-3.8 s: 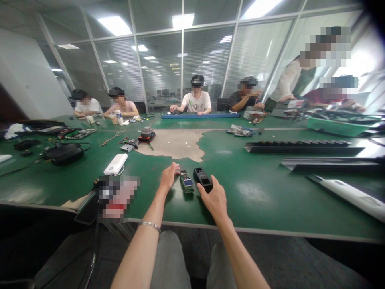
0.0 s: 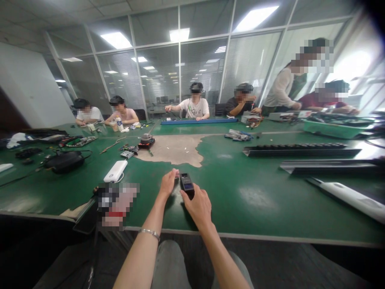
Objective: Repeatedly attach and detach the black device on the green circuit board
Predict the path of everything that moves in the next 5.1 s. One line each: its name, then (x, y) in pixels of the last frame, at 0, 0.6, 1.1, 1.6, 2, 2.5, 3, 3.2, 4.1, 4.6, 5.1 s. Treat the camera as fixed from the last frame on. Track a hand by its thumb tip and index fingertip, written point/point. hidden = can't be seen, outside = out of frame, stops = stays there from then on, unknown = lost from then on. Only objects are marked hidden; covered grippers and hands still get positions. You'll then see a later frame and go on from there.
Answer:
black plastic device casing: (186, 185) (192, 174) (204, 182) (203, 184) (203, 184) (204, 185) (207, 184) (208, 181) (186, 184) stops
left hand: (174, 170)/(179, 171) (174, 169)/(179, 171) (174, 170)/(179, 171) (174, 170)/(179, 171) (173, 170)/(179, 171) (173, 169)/(179, 171) (173, 169)/(179, 171) (172, 169)/(179, 171) (174, 171)/(180, 171) (181, 177)/(183, 173) (181, 175)/(182, 171)
right hand: (185, 191)/(190, 187) (192, 183)/(198, 174) (203, 187)/(208, 182) (201, 190)/(211, 182) (202, 191)/(212, 180) (203, 191)/(212, 180) (206, 189)/(214, 181) (208, 186)/(216, 179) (186, 189)/(193, 179) (184, 192)/(194, 180) (185, 193)/(195, 180)

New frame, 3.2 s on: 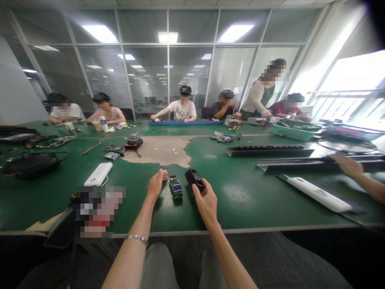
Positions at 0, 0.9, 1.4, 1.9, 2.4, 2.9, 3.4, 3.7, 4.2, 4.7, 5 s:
black plastic device casing: (196, 181) (174, 185) (175, 187) (176, 186) (176, 187) (175, 186) (175, 178) (190, 176) (191, 183) stops
left hand: (161, 171)/(167, 172) (163, 172)/(168, 172) (170, 178)/(172, 174) (169, 176)/(170, 172) (167, 175)/(169, 172) stops
right hand: (196, 186)/(203, 179) (174, 190)/(182, 180) (173, 193)/(182, 181) (173, 194)/(184, 181) (175, 194)/(181, 184) (171, 193)/(181, 183) (173, 182)/(179, 177) (188, 179)/(194, 174) (189, 189)/(197, 180) (198, 184)/(198, 184) (190, 188)/(198, 178)

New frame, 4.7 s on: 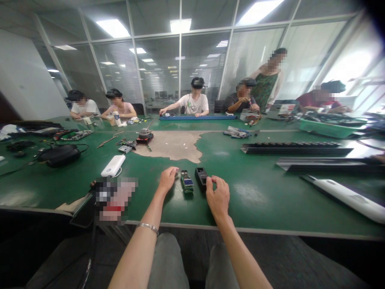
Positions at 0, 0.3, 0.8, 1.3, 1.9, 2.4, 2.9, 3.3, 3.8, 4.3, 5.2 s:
black plastic device casing: (202, 178) (203, 178) (202, 176) (185, 174) (186, 181) (186, 181) (186, 181) (195, 169) (203, 179) stops
right hand: (210, 180)/(210, 180) (201, 183)/(210, 174) (203, 179)/(209, 172) (185, 176)/(192, 169) (185, 187)/(192, 176) (184, 185)/(194, 173) (184, 186)/(192, 175) (195, 174)/(203, 165) (202, 183)/(211, 175) (203, 184)/(212, 173) (203, 185)/(210, 176)

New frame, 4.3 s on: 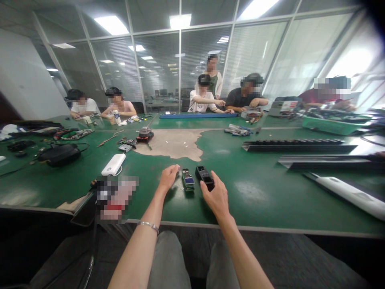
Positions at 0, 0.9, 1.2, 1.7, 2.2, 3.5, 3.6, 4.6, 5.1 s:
black plastic device casing: (204, 177) (203, 178) (201, 174) (187, 172) (186, 177) (186, 181) (186, 181) (195, 168) (205, 179)
right hand: (203, 182)/(213, 172) (203, 184)/(211, 175) (202, 179)/(210, 170) (186, 177)/(194, 167) (185, 180)/(192, 171) (183, 188)/(195, 176) (181, 189)/(196, 175) (194, 177)/(201, 168) (205, 185)/(212, 176)

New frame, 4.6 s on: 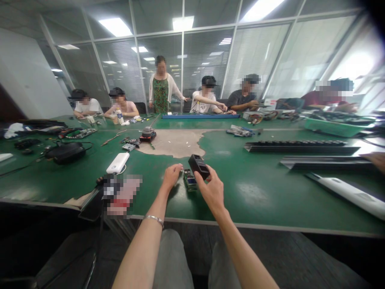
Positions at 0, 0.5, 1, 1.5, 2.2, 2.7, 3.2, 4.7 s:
black plastic device casing: (199, 167) (208, 178) (207, 178) (207, 178) (208, 177) (190, 173) (190, 180) (192, 180)
right hand: (198, 175)/(205, 166) (208, 183)/(215, 175) (206, 183)/(216, 175) (204, 184)/(214, 173) (206, 180)/(214, 173) (189, 176)/(197, 167) (189, 186)/(196, 176) unknown

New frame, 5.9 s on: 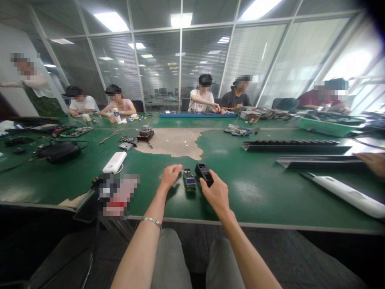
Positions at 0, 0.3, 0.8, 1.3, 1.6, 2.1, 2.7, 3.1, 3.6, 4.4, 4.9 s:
black plastic device casing: (204, 175) (203, 178) (202, 178) (204, 178) (201, 174) (188, 173) (189, 180) (189, 180) (194, 168) (208, 178) (207, 178)
left hand: (181, 166)/(184, 169) (181, 166)/(184, 169) (182, 167)/(185, 169) (178, 164)/(182, 167) (178, 164)/(182, 166) (175, 168)/(180, 164) (180, 174)/(183, 170) (183, 179)/(185, 174) (182, 178)/(184, 171) (185, 179)/(186, 173) (184, 179)/(187, 176)
right hand: (204, 179)/(210, 170) (203, 182)/(209, 173) (201, 184)/(210, 172) (204, 184)/(211, 174) (200, 177)/(208, 169) (187, 178)/(193, 168) (188, 186)/(195, 174) (188, 186)/(194, 176) (194, 176)/(203, 166) (208, 184)/(218, 174) (207, 184)/(216, 174)

